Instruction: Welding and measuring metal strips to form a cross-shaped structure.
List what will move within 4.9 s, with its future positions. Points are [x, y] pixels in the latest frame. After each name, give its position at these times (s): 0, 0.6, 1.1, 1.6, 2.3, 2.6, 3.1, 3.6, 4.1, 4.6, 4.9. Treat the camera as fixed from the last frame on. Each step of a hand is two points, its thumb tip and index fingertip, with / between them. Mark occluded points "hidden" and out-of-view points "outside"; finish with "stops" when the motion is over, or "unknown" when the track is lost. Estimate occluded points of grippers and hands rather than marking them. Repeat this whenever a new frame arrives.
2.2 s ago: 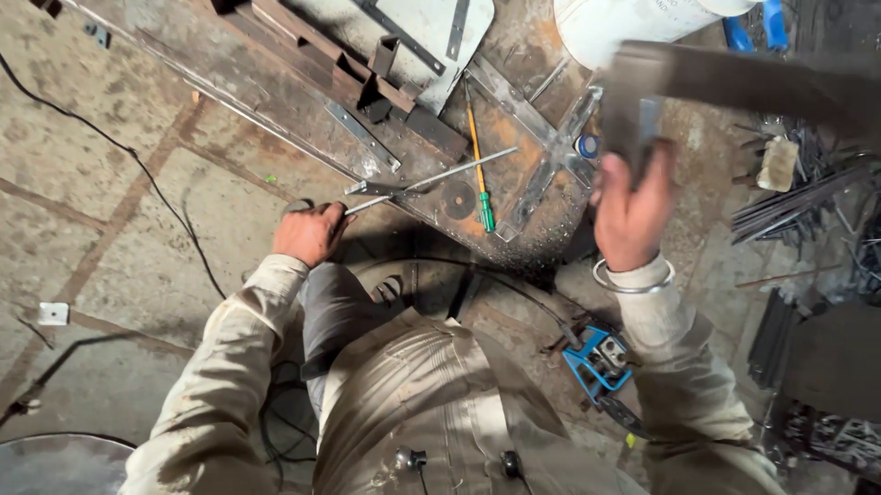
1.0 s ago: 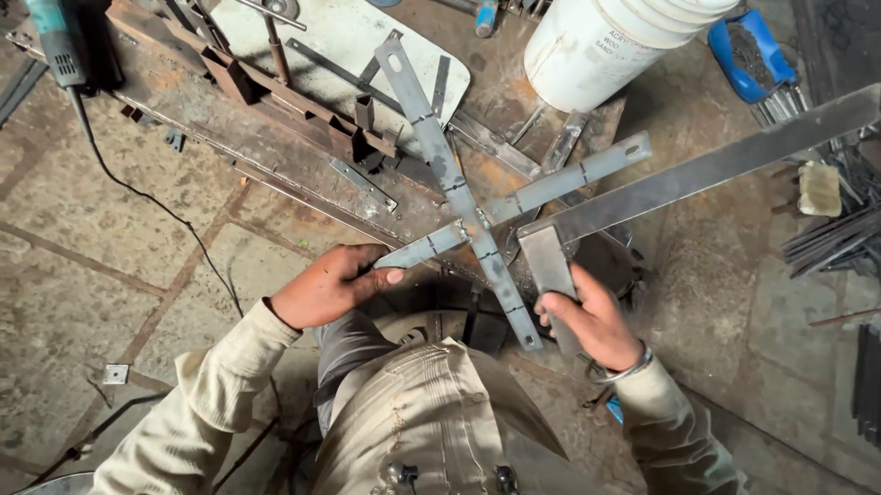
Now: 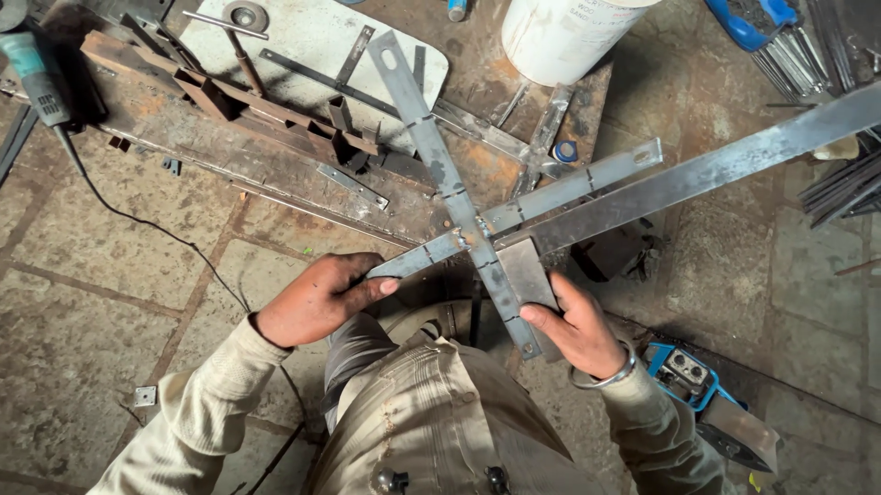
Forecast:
welded steel cross with slotted ends: [472, 232] [468, 239] [467, 239] [470, 237] [445, 214] [404, 200] [378, 224] [379, 220] [386, 224] [380, 227] [400, 224]
steel try square: [551, 235] [543, 233] [542, 233] [543, 230] [613, 217] [602, 224] [585, 203] [515, 169] [533, 128] [593, 173] [584, 215]
left hand: [393, 289]/[379, 292] [390, 293]/[374, 294] [392, 294]/[377, 294] [392, 294]/[376, 296] [381, 277]/[362, 281] [340, 235]/[322, 234] [325, 238]/[323, 237] [333, 237]/[330, 239] [336, 245]/[335, 243] [336, 241]/[331, 242] [332, 271]/[321, 273]
right hand: [524, 310]/[519, 279] [519, 310]/[518, 279] [519, 309]/[516, 280] [518, 308]/[518, 283] [567, 277]/[566, 266] [563, 279]/[560, 273] [551, 263]/[549, 246] [497, 222]/[510, 206] [502, 181]/[523, 163] [553, 223]/[559, 220] [551, 266]/[546, 258]

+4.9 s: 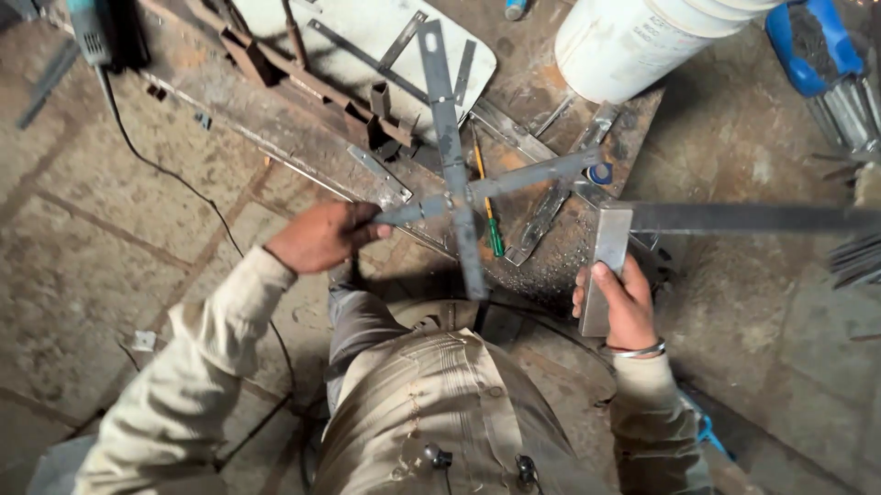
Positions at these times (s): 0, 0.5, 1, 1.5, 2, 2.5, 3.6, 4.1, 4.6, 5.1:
welded steel cross with slotted ends: [460, 197] [531, 221] [544, 231] [539, 235] [527, 235] [513, 236] [681, 16] outside outside outside
steel try square: [650, 219] [599, 239] [596, 248] [595, 245] [582, 239] [576, 242] [838, 276] [709, 312] [685, 306] [685, 301]
left hand: [386, 231]/[373, 232] [438, 259]/[416, 263] [451, 267]/[425, 271] [447, 272]/[425, 274] [441, 276]/[423, 272] [433, 279]/[416, 283] [603, 195]/[600, 216] outside/[847, 61] outside outside
right hand: [604, 265]/[599, 257] [576, 305]/[572, 277] [576, 315]/[578, 288] [572, 314]/[575, 285] [568, 313]/[571, 291] [574, 316]/[579, 301] [747, 305]/[741, 294] [651, 331]/[641, 326] [635, 328]/[622, 323] [635, 323]/[621, 318]

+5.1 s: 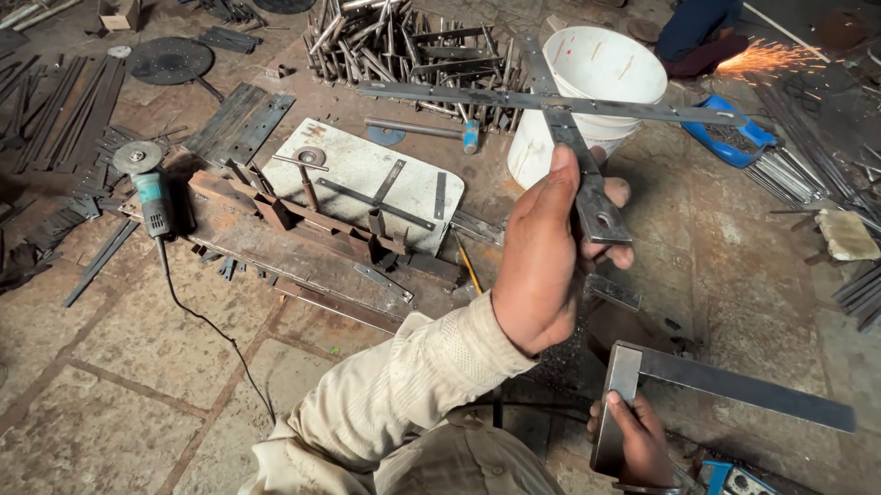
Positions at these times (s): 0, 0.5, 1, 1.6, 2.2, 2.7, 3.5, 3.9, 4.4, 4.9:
welded steel cross with slotted ends: [552, 104] [494, 167] [382, 170] [416, 112] [448, 84] [440, 79] [443, 79] [442, 83] [434, 87] [441, 93]
steel try square: [655, 364] [530, 329] [478, 280] [428, 238] stops
left hand: [555, 156]/[610, 180] [471, 208]/[510, 218] [376, 220]/[411, 243] [365, 135]/[402, 181] [391, 145]/[440, 168] [374, 125]/[428, 158] [374, 127]/[423, 153] [377, 127]/[421, 167] [383, 149]/[427, 177] [388, 176]/[435, 189]
right hand: [614, 392]/[603, 392] [510, 368]/[522, 351] [474, 315]/[489, 305] [515, 157]/[541, 145] [548, 112]/[568, 114] [547, 112]/[571, 109] [553, 110]/[575, 111] [553, 111]/[575, 110] [534, 109]/[554, 103] [535, 112]/[565, 113]

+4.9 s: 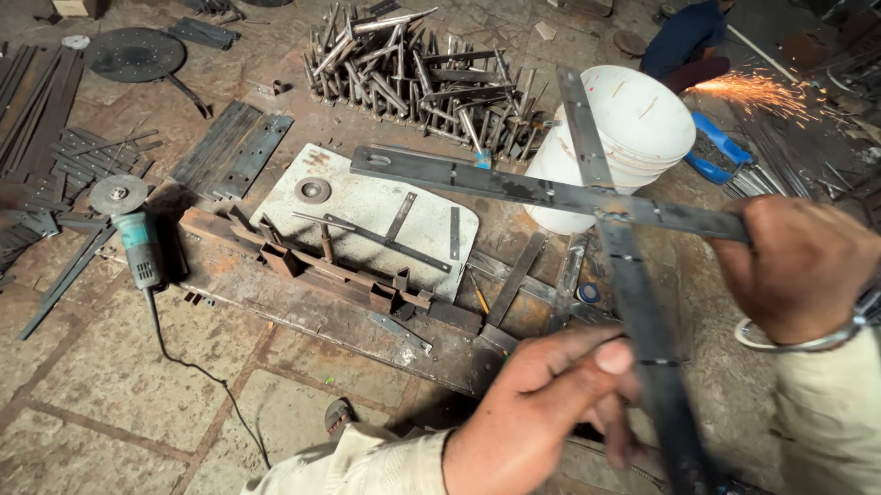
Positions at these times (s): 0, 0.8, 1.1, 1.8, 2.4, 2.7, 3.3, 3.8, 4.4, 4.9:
welded steel cross with slotted ends: [607, 205] [583, 229] [580, 228] [571, 243] [423, 217] [406, 212] [430, 204] [558, 221] [600, 229] [609, 226]
steel try square: [497, 315] [497, 315] [497, 315] [497, 315] [497, 315] [484, 319] [537, 312] [552, 345] [523, 332] [591, 382]
left hand: [611, 355]/[656, 364] [544, 357]/[570, 381] [541, 350]/[569, 375] [533, 340]/[578, 357] [407, 308]/[453, 317] [372, 307]/[425, 316] [373, 305]/[430, 327] [469, 309]/[508, 342] [472, 327]/[545, 324] [479, 341]/[544, 359]
right hand: [697, 225]/[737, 232] [680, 239]/[721, 236] [684, 234]/[723, 240] [685, 234]/[707, 238] [525, 327]/[541, 312] [495, 357]/[504, 338] [543, 353]/[559, 337] [603, 397]/[635, 337] [551, 382]/[562, 324] [552, 392]/[553, 333]

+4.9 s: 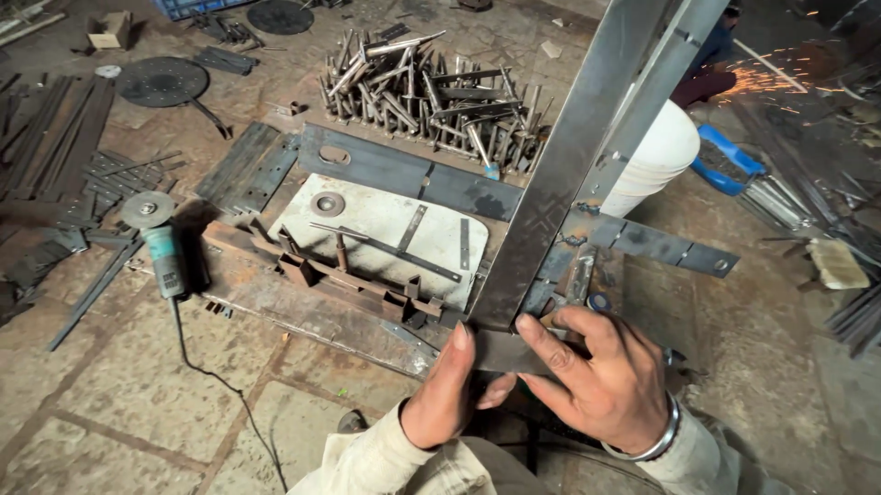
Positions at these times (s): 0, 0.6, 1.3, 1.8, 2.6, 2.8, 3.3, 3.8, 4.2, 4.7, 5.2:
welded steel cross with slotted ends: [573, 223] [564, 228] [542, 216] [552, 214] [568, 222] [564, 223] [569, 217] [557, 202] [558, 202] [566, 211] [603, 213]
steel try square: hidden hidden [187, 455] [189, 425] [245, 420] [230, 424] [281, 395] [187, 443] [231, 436] [161, 486] [246, 493]
left hand: [457, 325]/[520, 346] [428, 319]/[507, 319] [478, 321]/[508, 336] [488, 318]/[515, 343] [494, 322]/[518, 344] [493, 324]/[516, 343] [492, 315]/[504, 344] [494, 300]/[505, 330] [497, 300]/[516, 326] [500, 309]/[524, 313] [506, 318]/[526, 314]
right hand: [527, 377]/[523, 317] [535, 388]/[541, 330] [555, 400]/[562, 343] [552, 395]/[563, 342] [554, 396]/[567, 346] [552, 398]/[565, 347] [552, 394]/[570, 342] [537, 405]/[551, 353] [540, 408]/[553, 355] [530, 405]/[544, 356] [527, 398]/[545, 355]

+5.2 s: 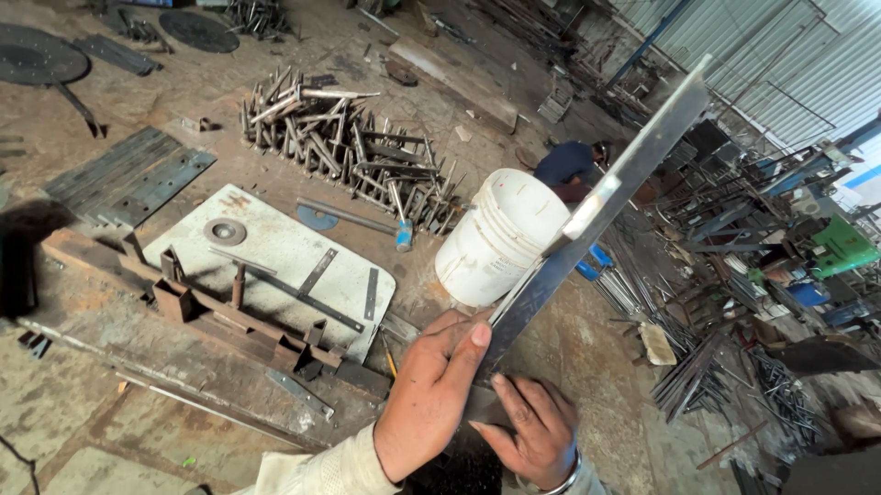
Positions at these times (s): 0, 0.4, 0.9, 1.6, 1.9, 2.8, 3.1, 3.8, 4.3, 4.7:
welded steel cross with slotted ends: [567, 241] [540, 254] [530, 261] [510, 247] [516, 248] [547, 268] [523, 237] [374, 201] [432, 172] [162, 168]
steel try square: [498, 346] [487, 345] [483, 333] [459, 336] [463, 342] [483, 332] [466, 331] [474, 386] [466, 396] [440, 401]
left hand: [482, 328]/[494, 330] [472, 336]/[488, 333] [459, 337]/[482, 329] [443, 329]/[465, 341] [450, 326]/[475, 345] [471, 336]/[485, 314] [445, 316]/[456, 324] [380, 275]/[412, 296] [415, 244]/[449, 274] [150, 289]/[174, 309]
right hand: [476, 421]/[499, 374] [472, 419]/[491, 378] [492, 395]/[485, 375] [475, 412]/[479, 370] [481, 416]/[488, 373] [463, 390]/[478, 359] [459, 389]/[476, 356] [450, 443]/[469, 414] [447, 456]/[462, 425] [429, 462]/[441, 430]

